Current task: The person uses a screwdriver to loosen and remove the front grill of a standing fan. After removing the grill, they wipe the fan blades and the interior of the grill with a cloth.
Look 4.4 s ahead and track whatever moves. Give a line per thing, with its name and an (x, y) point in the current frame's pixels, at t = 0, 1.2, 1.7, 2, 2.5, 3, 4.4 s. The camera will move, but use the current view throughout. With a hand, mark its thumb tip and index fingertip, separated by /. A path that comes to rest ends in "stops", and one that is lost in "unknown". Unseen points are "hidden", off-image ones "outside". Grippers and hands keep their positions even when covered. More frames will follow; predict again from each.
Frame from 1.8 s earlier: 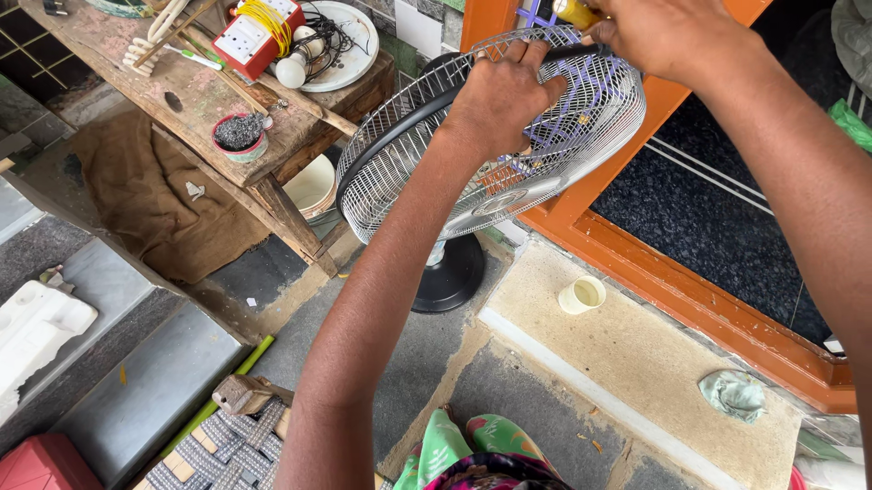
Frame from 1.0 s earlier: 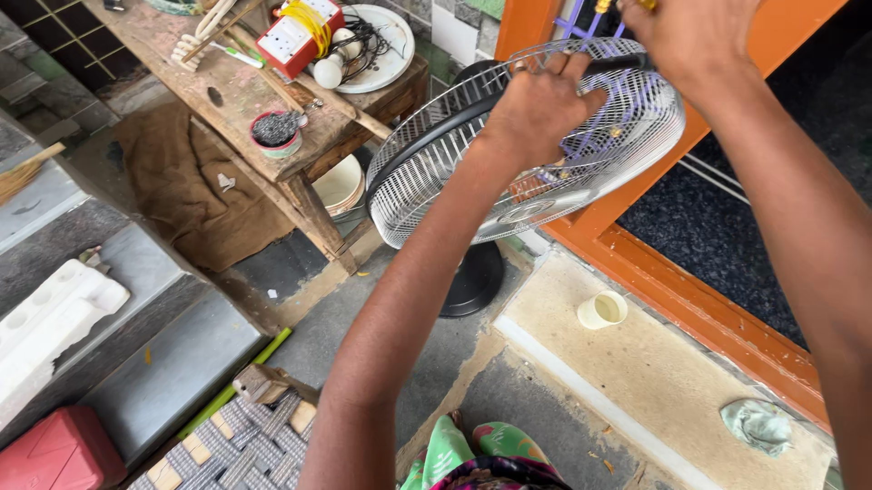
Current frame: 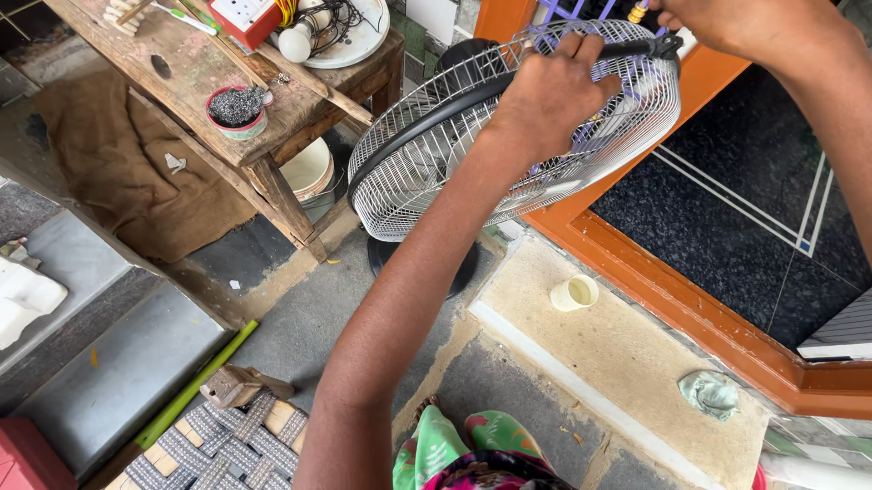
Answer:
yellow-handled screwdriver: hidden (633, 6) (608, 2) (639, 4) (625, 13) (601, 2) (571, 53)
standing fan with wire grill: (511, 136) (515, 134) (514, 134) (515, 135) (519, 136) (512, 137) (554, 158)
left hand: (553, 132)/(604, 84) (559, 123)/(608, 79) (556, 133)/(608, 79) (552, 121)/(603, 79) (552, 118)/(603, 70) (548, 114)/(605, 67) (536, 153)/(566, 102)
right hand: outside/(661, 6) (636, 30)/(656, 13) (616, 31)/(627, 1) (627, 35)/(643, 6) (646, 33)/(635, 12) (620, 31)/outside (589, 62)/(607, 37)

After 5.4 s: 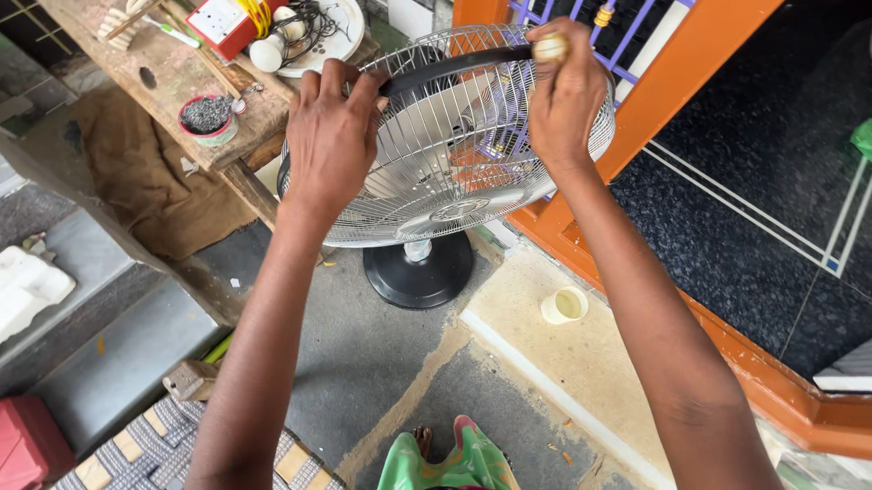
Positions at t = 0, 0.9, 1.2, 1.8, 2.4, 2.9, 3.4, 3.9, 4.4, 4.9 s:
yellow-handled screwdriver: (549, 49) (482, 92) (485, 77) (489, 29) (497, 30) (493, 32) (506, 33) (509, 37) (509, 33) (523, 29)
standing fan with wire grill: (444, 139) (449, 142) (444, 139) (432, 136) (413, 130) (408, 131) (413, 131) (418, 131) (420, 130) (430, 132)
left hand: (368, 109)/(380, 75) (473, 117)/(443, 48) (466, 96)/(462, 70) (441, 49)/outside (455, 46)/(471, 3) (464, 57)/(480, 13) (487, 45)/(488, 3) (477, 54)/(502, 19) (479, 67)/(508, 31) (494, 36)/(502, 17)
right hand: (542, 44)/(541, 36) (517, 82)/(496, 55) (493, 92)/(514, 43) (583, 68)/(593, 22) (580, 71)/(583, 26) (579, 74)/(576, 33) (578, 73)/(576, 33) (581, 71)/(587, 32) stops

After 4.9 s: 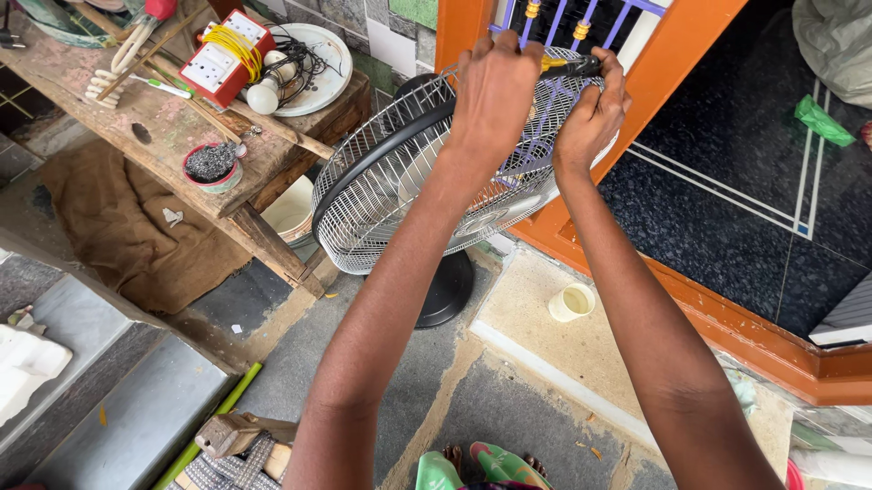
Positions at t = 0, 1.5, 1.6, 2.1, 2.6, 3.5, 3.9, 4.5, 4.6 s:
left hand: (520, 71)/(526, 53) (529, 84)/(540, 59) (548, 79)/(531, 63) (529, 76)/(531, 67) (530, 80)/(543, 51) (537, 62)/(543, 49) (514, 73)/(522, 59) (536, 88)/(543, 68) (533, 90)/(543, 69)

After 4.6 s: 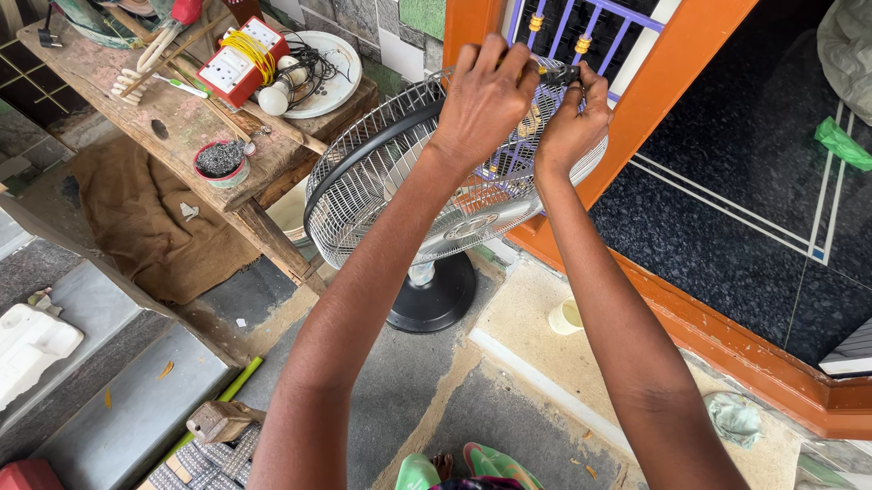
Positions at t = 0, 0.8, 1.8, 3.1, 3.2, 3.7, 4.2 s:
yellow-handled screwdriver: (537, 69) (402, 94) (359, 173) (386, 248) (395, 253) (461, 275) (516, 300)
standing fan with wire grill: (454, 166) (461, 160) (460, 166) (454, 196) (451, 204) (444, 233) (444, 233)
left hand: (516, 86)/(527, 66) (412, 134)/(388, 104) (343, 182)/(343, 153) (368, 260)/(367, 235) (376, 263)/(377, 242) (445, 289)/(447, 263) (508, 315)/(501, 291)
right hand: (576, 88)/(580, 69) (575, 104)/(587, 72) (522, 151)/(546, 109) (450, 253)/(466, 222) (442, 263)/(454, 231) (455, 298)/(450, 274) (507, 315)/(504, 299)

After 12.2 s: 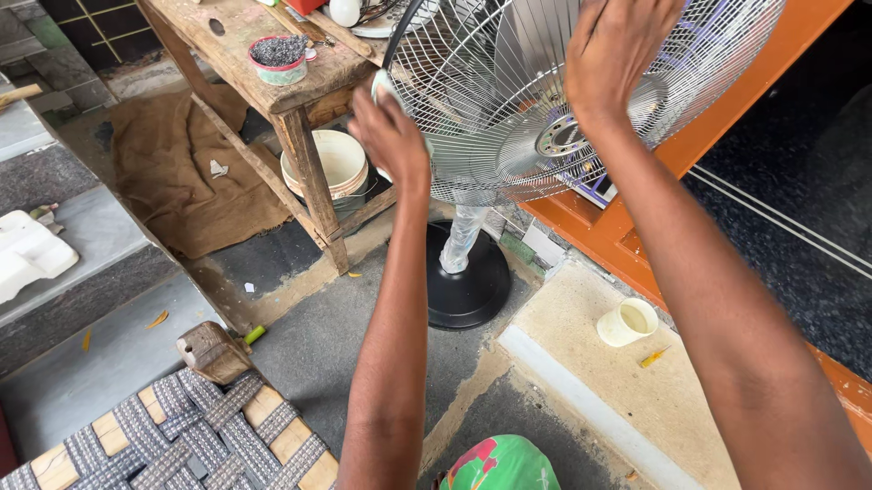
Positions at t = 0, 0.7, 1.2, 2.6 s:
pale green cloth: (391, 106) (419, 150) (426, 139) (594, 129)
standing fan with wire grill: (565, 75) (557, 82) (557, 82) (595, 77)
left hand: (380, 92)/(382, 91) (424, 156)/(434, 127) (439, 162)/(437, 123) (562, 40)/outside
right hand: outside (525, 124)/(534, 81) (458, 163)/(421, 137) (608, 130)/(612, 105)

